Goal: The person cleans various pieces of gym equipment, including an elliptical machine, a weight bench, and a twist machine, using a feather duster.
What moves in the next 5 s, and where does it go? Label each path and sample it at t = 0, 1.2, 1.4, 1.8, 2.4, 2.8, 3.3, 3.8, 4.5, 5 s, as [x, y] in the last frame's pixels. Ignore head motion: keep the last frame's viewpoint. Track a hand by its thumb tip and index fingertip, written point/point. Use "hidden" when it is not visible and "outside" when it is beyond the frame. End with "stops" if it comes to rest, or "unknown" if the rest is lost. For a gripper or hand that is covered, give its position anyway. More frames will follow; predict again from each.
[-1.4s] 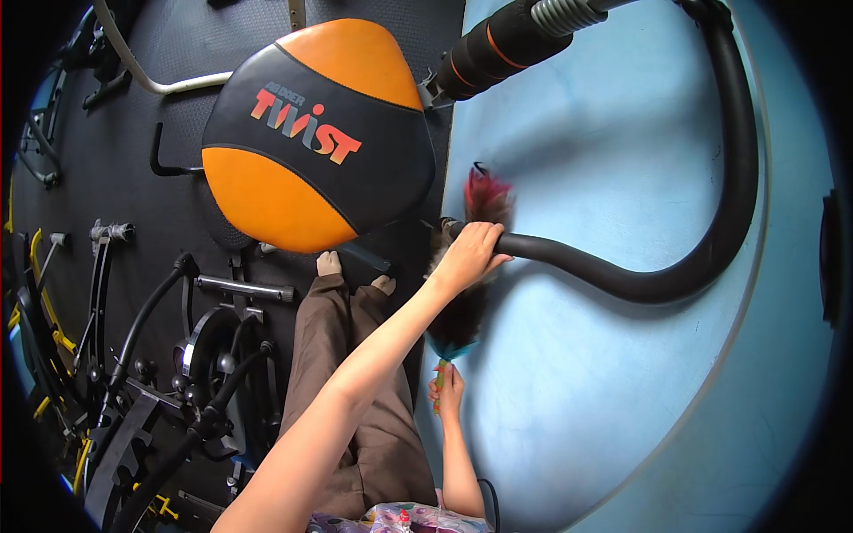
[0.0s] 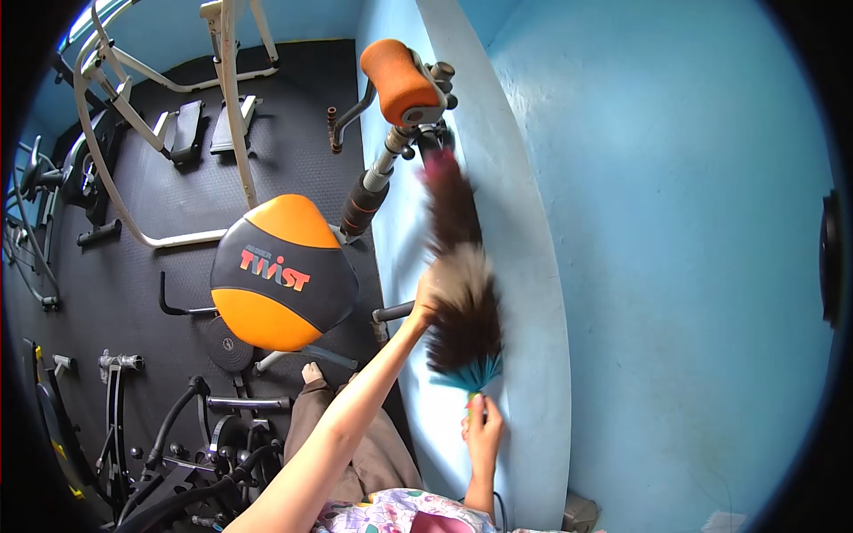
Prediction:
feather duster: [462, 282] [357, 292] [314, 302] [299, 254] [288, 315] [291, 326] [353, 392] [347, 373] [325, 363] [332, 366]
left hand: [455, 265]/[455, 260] [352, 326]/[350, 318] [276, 344]/[270, 351] [242, 326]/[244, 332] [233, 323]/[241, 329] [235, 323]/[244, 326] [235, 324]/[239, 321] [283, 344]/[285, 342] stops
right hand: [480, 397]/[470, 409] [392, 372]/[394, 383] [357, 352]/[363, 356] [312, 311]/[318, 318] [318, 367]/[325, 369] [329, 372]/[336, 374] [377, 429]/[382, 429] [361, 417]/[363, 421] [340, 392]/[338, 398] [345, 402]/[345, 406]

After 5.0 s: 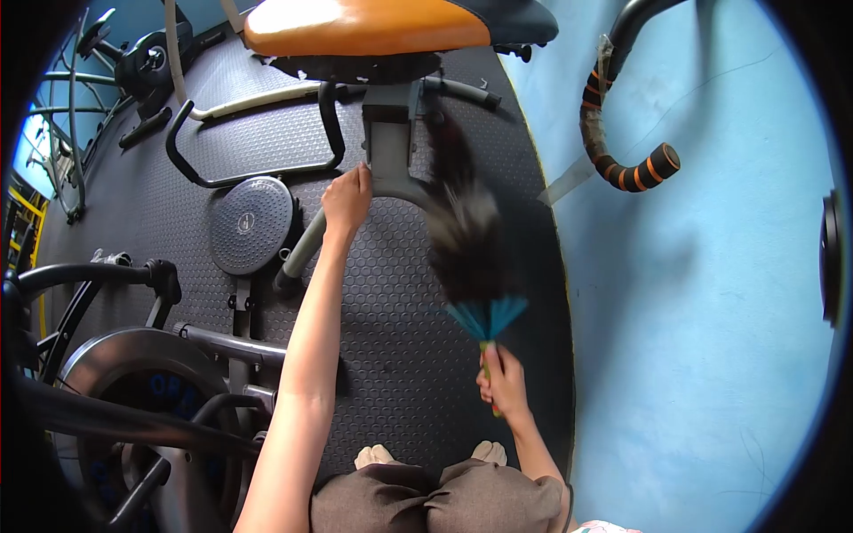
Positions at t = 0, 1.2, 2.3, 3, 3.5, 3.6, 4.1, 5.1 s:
feather duster: [468, 233] [436, 258] [491, 327] [410, 328] [415, 257] [420, 253] [331, 300] [240, 274]
left hand: [362, 163]/[362, 181] [365, 167]/[366, 181] [365, 164]/[364, 179] [339, 179]/[347, 184] [298, 253]/[291, 242] [298, 253]/[285, 242] [261, 272]/[255, 266] [241, 269]/[233, 266]
right hand: [486, 349]/[479, 366] [486, 367]/[493, 369] [502, 420]/[498, 423] [482, 404]/[491, 400] [454, 366]/[463, 367] [458, 365]/[466, 366] [405, 367]/[418, 368] [301, 289]/[323, 287]

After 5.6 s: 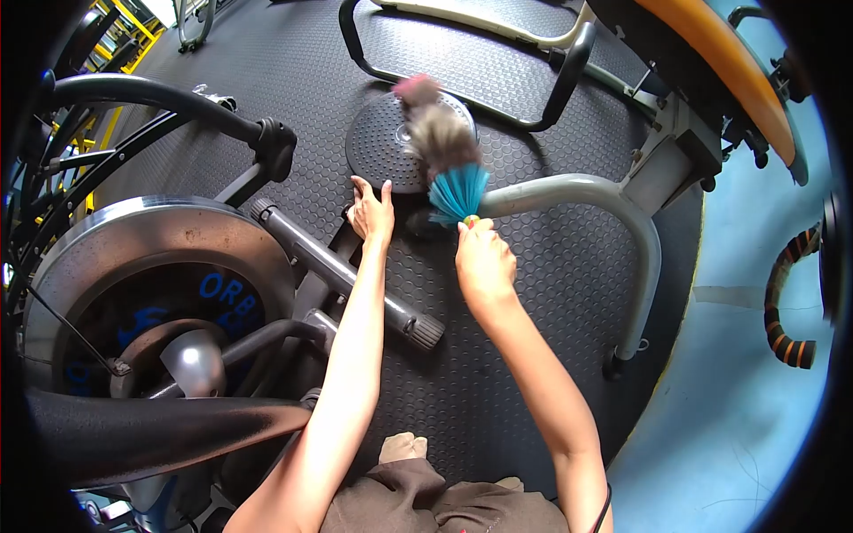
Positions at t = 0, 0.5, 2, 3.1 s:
feather duster: [441, 147] [440, 213] [454, 153] [521, 355]
left hand: [385, 182]/[353, 173] [379, 180]/[350, 175] [387, 184]/[353, 177] [403, 190]/[369, 179]
right hand: [451, 231]/[472, 243] [504, 298]/[522, 316] [452, 270]/[464, 241] [574, 474]/[576, 444]

